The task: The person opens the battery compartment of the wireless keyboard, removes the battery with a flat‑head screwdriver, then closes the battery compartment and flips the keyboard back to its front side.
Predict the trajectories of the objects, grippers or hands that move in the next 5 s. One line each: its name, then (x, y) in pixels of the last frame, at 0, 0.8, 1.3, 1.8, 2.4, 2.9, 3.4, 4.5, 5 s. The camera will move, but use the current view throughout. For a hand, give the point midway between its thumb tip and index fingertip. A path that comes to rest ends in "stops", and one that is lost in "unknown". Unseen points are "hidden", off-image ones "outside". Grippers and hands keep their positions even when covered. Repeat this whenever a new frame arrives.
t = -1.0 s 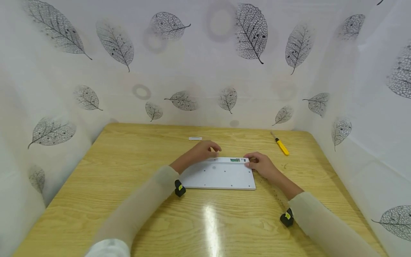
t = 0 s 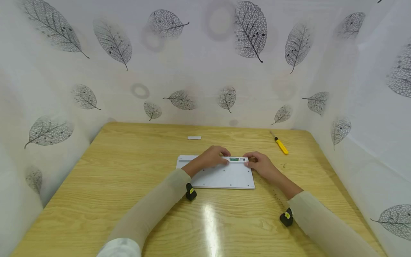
yellow-handled screwdriver: (279, 144) (279, 144) (279, 144) (280, 143) (279, 143) (278, 144) (273, 145) (269, 140) (264, 142)
right hand: (245, 159) (257, 147) (279, 139) (283, 144) (281, 146) (282, 147) (278, 146) (274, 131) (269, 131)

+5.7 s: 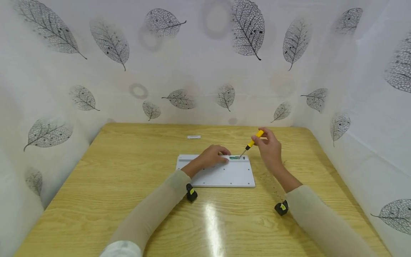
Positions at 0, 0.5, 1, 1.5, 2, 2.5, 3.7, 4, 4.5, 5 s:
yellow-handled screwdriver: (252, 143) (248, 143) (244, 145) (244, 145) (252, 145) (257, 147) (259, 146) (258, 146) (258, 148) (261, 154)
right hand: (255, 132) (249, 132) (246, 133) (246, 135) (258, 135) (265, 138) (267, 137) (267, 137) (266, 140) (266, 151)

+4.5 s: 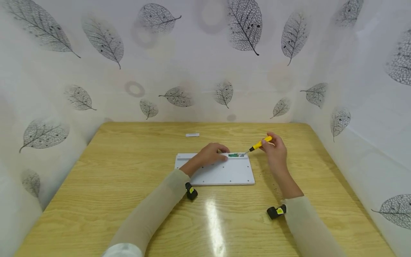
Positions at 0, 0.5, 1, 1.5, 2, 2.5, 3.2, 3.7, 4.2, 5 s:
yellow-handled screwdriver: (257, 146) (260, 152) (261, 158) (262, 160) (276, 153) (286, 152) stops
right hand: (265, 137) (265, 148) (264, 158) (264, 161) (277, 154) (286, 153) (286, 156) (284, 149) (257, 149) (243, 156)

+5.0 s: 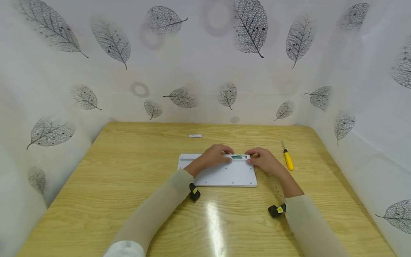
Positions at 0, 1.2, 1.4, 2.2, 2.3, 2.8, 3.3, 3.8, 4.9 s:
green battery: (236, 156) (239, 157) (239, 156) (239, 153) (238, 152) (237, 153) (235, 152) (223, 149) (197, 144)
left hand: (233, 157) (239, 159) (239, 158) (240, 155) (239, 154) (236, 155) (233, 155) (222, 150) (196, 144)

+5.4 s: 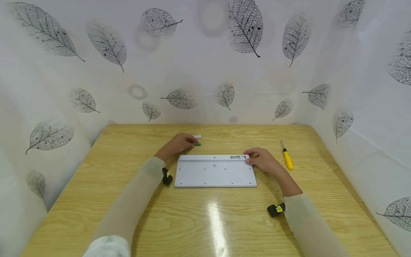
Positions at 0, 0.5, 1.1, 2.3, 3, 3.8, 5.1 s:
white battery cover: (196, 136) (196, 136) (196, 136) (197, 137) (200, 137) (216, 146) (239, 156)
left hand: (195, 144) (195, 144) (196, 135) (195, 136) (200, 136) (216, 147) (241, 155)

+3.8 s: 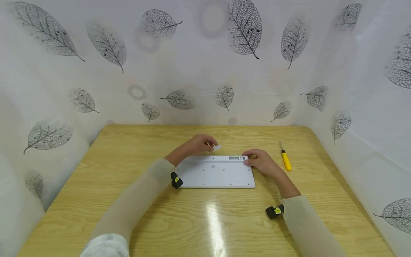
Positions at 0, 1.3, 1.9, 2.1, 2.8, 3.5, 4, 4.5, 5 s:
white battery cover: (215, 147) (238, 157) stops
left hand: (215, 148) (239, 156) (239, 156) (239, 156) (238, 157) stops

